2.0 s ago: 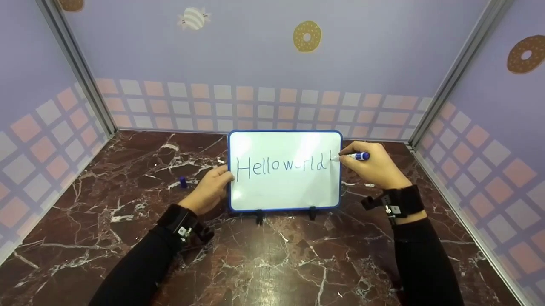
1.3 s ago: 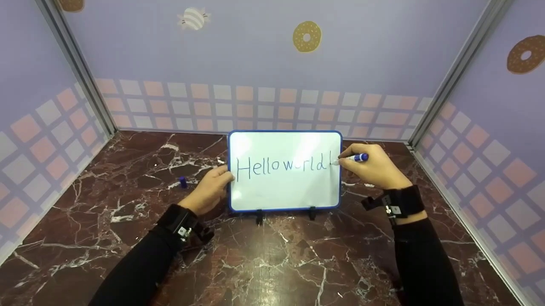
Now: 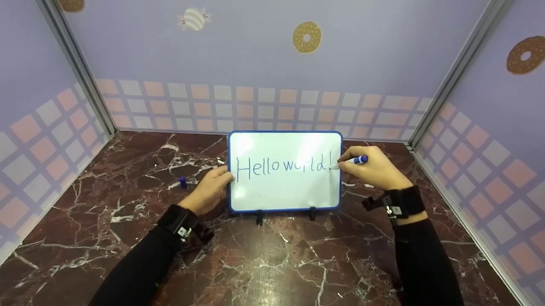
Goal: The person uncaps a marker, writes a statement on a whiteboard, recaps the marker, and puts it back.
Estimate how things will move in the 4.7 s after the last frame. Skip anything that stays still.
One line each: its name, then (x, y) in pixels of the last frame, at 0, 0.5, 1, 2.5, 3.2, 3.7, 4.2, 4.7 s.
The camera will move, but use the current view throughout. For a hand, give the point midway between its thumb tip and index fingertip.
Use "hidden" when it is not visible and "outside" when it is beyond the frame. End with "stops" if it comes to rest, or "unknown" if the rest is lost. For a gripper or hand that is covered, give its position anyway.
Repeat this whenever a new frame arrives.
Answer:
white whiteboard marker with blue end: (351, 162) (351, 162) (351, 162) (334, 154) (324, 157) (313, 162) (303, 171) (302, 172)
blue marker cap: (182, 182) (182, 182) (182, 182) (182, 182) (180, 179) (178, 177) (183, 177) (198, 159)
left hand: (236, 172) (236, 172) (237, 172) (181, 157) (182, 172) (182, 177) (183, 171) (195, 157)
right hand: (336, 162) (337, 162) (337, 162) (325, 152) (320, 152) (311, 161) (299, 169) (299, 171)

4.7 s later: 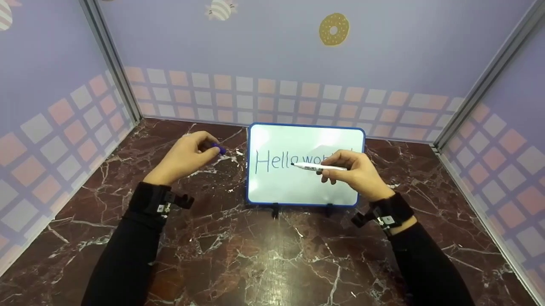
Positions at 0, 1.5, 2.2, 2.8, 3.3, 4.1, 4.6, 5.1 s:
white whiteboard marker with blue end: (322, 167) (311, 174) (309, 177) (309, 178) (311, 177) (316, 174) stops
blue marker cap: (219, 149) (263, 162) (272, 171) (277, 174) (279, 172) (283, 172) stops
left hand: (216, 146) (259, 162) (267, 170) (272, 173) (275, 172) (278, 171) (281, 174) (280, 176)
right hand: (319, 166) (314, 175) (313, 177) (310, 178) (311, 178) (315, 174) stops

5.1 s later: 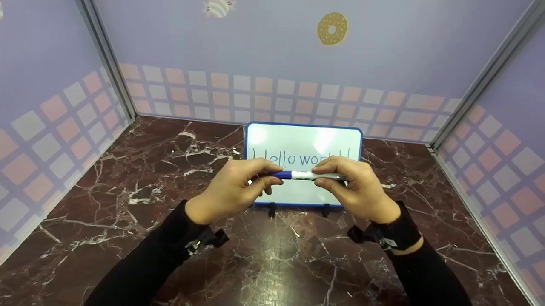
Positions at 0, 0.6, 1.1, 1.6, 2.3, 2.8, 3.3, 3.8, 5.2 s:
white whiteboard marker with blue end: (314, 176) (313, 176) (311, 176) (318, 170) (352, 149) (367, 145) (386, 142) (387, 151) (379, 181)
blue marker cap: (282, 175) (283, 175) (279, 172) (291, 162) (330, 134) (346, 129) (368, 124) (374, 137) (369, 169)
left hand: (278, 176) (279, 176) (276, 172) (268, 164) (240, 144) (228, 142) (222, 142) (216, 145) (208, 161)
right hand: (313, 176) (309, 176) (303, 174) (312, 167) (347, 146) (362, 142) (380, 139) (383, 150) (375, 183)

